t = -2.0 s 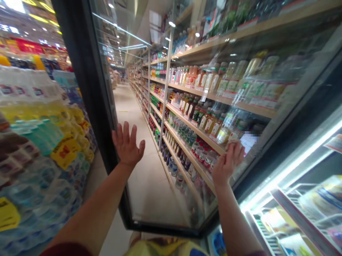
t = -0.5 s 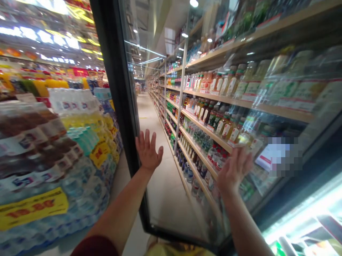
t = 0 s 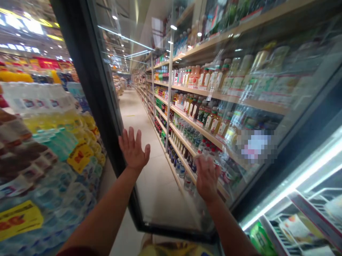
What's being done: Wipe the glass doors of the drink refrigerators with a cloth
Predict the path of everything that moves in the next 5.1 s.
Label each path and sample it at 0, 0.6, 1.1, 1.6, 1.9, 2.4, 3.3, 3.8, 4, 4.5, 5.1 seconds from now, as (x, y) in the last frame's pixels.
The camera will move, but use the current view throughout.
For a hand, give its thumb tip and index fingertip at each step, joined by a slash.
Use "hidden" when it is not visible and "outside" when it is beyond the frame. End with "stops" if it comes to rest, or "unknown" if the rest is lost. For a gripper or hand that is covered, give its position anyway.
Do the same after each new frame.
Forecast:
small pale cloth: (206, 159) (227, 159) (247, 149) (223, 130) (196, 127) (226, 124) (232, 135) (210, 131) (183, 157) (208, 147) (226, 130)
right hand: (205, 170)/(200, 157) (220, 171)/(218, 158) (234, 162)/(243, 149) (209, 147)/(216, 131) (190, 144)/(185, 128) (215, 140)/(218, 125) (219, 150)/(227, 137) (202, 149)/(204, 134) (191, 167)/(178, 158) (206, 160)/(199, 147) (216, 148)/(219, 132)

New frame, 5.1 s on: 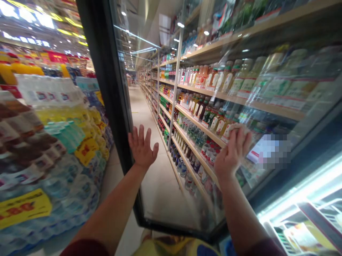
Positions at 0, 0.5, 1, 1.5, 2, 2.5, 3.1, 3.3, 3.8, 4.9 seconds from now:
small pale cloth: (238, 132) (214, 137) (214, 152) (201, 148) (193, 117) (219, 121) (259, 146) (207, 168) (207, 161) (172, 146)
left hand: (157, 144)/(149, 129) (157, 144)/(149, 129) (157, 144)/(148, 128) (157, 144)/(149, 129) (155, 144)/(148, 130) (155, 143)/(149, 130) (156, 143)/(148, 129) (156, 143)/(148, 129) (156, 145)/(147, 130) (160, 155)/(153, 141)
right hand: (225, 149)/(231, 133) (208, 153)/(206, 137) (214, 165)/(209, 152) (207, 159)/(200, 145) (193, 134)/(185, 118) (215, 138)/(210, 121) (245, 160)/(255, 148) (211, 177)/(201, 168) (210, 172)/(205, 160) (174, 163)/(167, 147)

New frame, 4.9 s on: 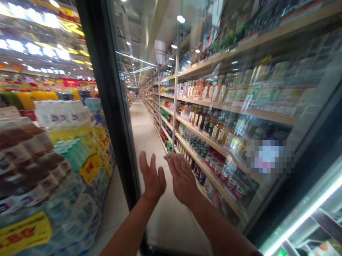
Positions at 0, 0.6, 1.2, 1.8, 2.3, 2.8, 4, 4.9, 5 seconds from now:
small pale cloth: (173, 158) (160, 146) (152, 137) (155, 134) (179, 142) (179, 160) (159, 117) (187, 116) (192, 130)
black-framed glass refrigerator door: (197, 122) (198, 120) (199, 122) (199, 122) (199, 124) (201, 123) (205, 124) (205, 127) (204, 127)
left hand: (161, 168)/(154, 154) (167, 162)/(167, 148) (163, 148)/(154, 134) (165, 148)/(159, 132) (182, 155)/(185, 139) (175, 166)/(182, 155) (174, 128)/(164, 111) (191, 130)/(191, 109) (192, 140)/(200, 124)
right hand: (176, 175)/(168, 160) (207, 168)/(215, 157) (203, 169)/(214, 157) (207, 172)/(212, 160) (207, 170)/(213, 159) (208, 170)/(212, 158) (216, 148)/(214, 134) (209, 127)/(219, 108) (210, 127)/(220, 108)

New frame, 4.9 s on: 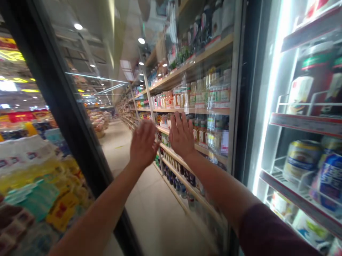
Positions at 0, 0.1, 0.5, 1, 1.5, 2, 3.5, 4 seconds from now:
small pale cloth: (149, 128) (156, 139) (158, 149) (147, 137) (122, 125) (130, 134) (141, 137) (123, 134)
black-framed glass refrigerator door: (166, 134) (165, 134) (164, 134) (163, 134) (158, 129) hidden (167, 128) (165, 128)
left hand: (155, 138)/(151, 122) (158, 147)/(162, 132) (159, 156)/(163, 143) (151, 147)/(154, 134) (135, 134)/(126, 119) (142, 142)/(130, 129) (148, 144)/(143, 131) (135, 141)/(124, 129)

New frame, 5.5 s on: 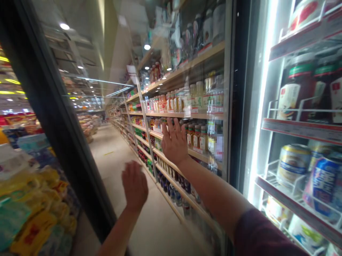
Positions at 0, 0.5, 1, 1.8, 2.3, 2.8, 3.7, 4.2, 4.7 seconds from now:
small pale cloth: (135, 169) (159, 180) (155, 178) (144, 174) (151, 163) (114, 147) (157, 140) (156, 134) (150, 130)
black-framed glass refrigerator door: (158, 135) (159, 133) (158, 137) (157, 136) (153, 133) (151, 129) (137, 132) (142, 128) (144, 127)
left hand: (141, 177)/(135, 165) (154, 185)/(158, 172) (151, 181)/(150, 169) (147, 178)/(145, 166) (151, 171)/(154, 158) (124, 158)/(113, 140) (123, 168)/(106, 154) (124, 165)/(107, 152) (126, 163)/(110, 150)
right hand: (164, 140)/(162, 124) (165, 140)/(163, 123) (166, 140)/(164, 124) (166, 140)/(165, 124) (167, 140)/(165, 125) (166, 141)/(162, 127) (157, 156)/(155, 139) (154, 149)/(155, 133) (154, 147)/(148, 132)

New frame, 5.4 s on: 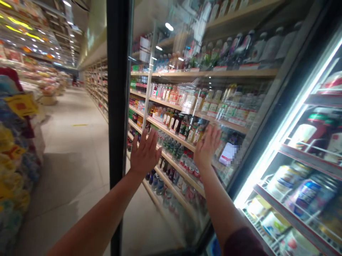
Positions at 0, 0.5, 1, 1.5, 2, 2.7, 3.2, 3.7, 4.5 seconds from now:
small pale cloth: (213, 132) (185, 137) (194, 152) (205, 163) (214, 156) (188, 103) (236, 107) (229, 136) (223, 152)
right hand: (204, 141)/(211, 126) (188, 151)/(186, 136) (189, 165)/(187, 152) (198, 174)/(200, 161) (203, 167)/(210, 154) (186, 123)/(181, 104) (221, 118)/(230, 103) (218, 145)/(229, 133) (212, 162)/(220, 149)

